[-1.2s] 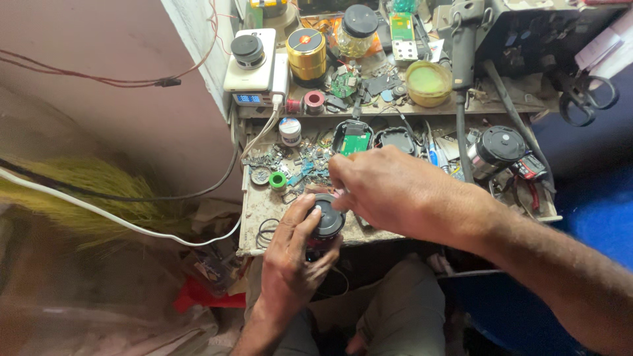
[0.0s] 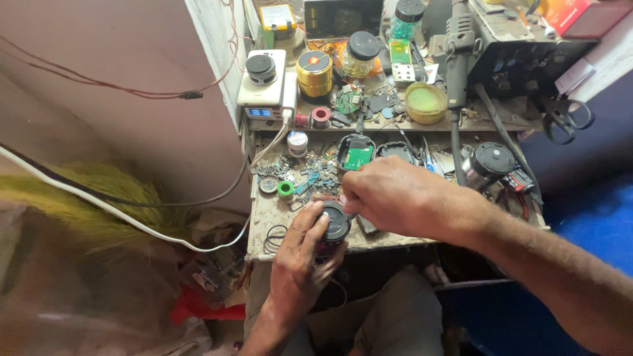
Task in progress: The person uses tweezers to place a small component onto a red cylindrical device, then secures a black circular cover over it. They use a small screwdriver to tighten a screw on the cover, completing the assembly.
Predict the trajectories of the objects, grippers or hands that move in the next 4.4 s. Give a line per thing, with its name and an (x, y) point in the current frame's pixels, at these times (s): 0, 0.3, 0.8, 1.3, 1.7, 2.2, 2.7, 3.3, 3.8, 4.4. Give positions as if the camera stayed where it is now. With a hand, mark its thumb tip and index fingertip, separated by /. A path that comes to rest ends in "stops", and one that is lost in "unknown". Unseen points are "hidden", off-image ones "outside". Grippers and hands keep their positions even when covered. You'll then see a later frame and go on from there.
red cylindrical device with black cover: (331, 229) (333, 229) (331, 225) (332, 227) (335, 245) (355, 263) (349, 274) (349, 269) (347, 271) (345, 273)
small blue screwdriver: hidden hidden (408, 176) (408, 192) stops
left hand: (341, 245)/(325, 216) (342, 244)/(325, 215) (341, 244)/(317, 207) (347, 246)/(299, 208) (351, 259)/(305, 227) (346, 310)/(346, 246) (337, 283)/(335, 269) (328, 284)/(324, 274) (329, 285)/(325, 270) (321, 280)/(316, 269)
right hand: (354, 214)/(358, 201) (351, 214)/(353, 201) (403, 184)/(404, 171) (385, 202)/(388, 192) (362, 229)/(343, 214) (353, 293)/(346, 234) (351, 307)/(344, 242) (346, 304)/(342, 238) (346, 304)/(340, 238) (346, 309)/(340, 240)

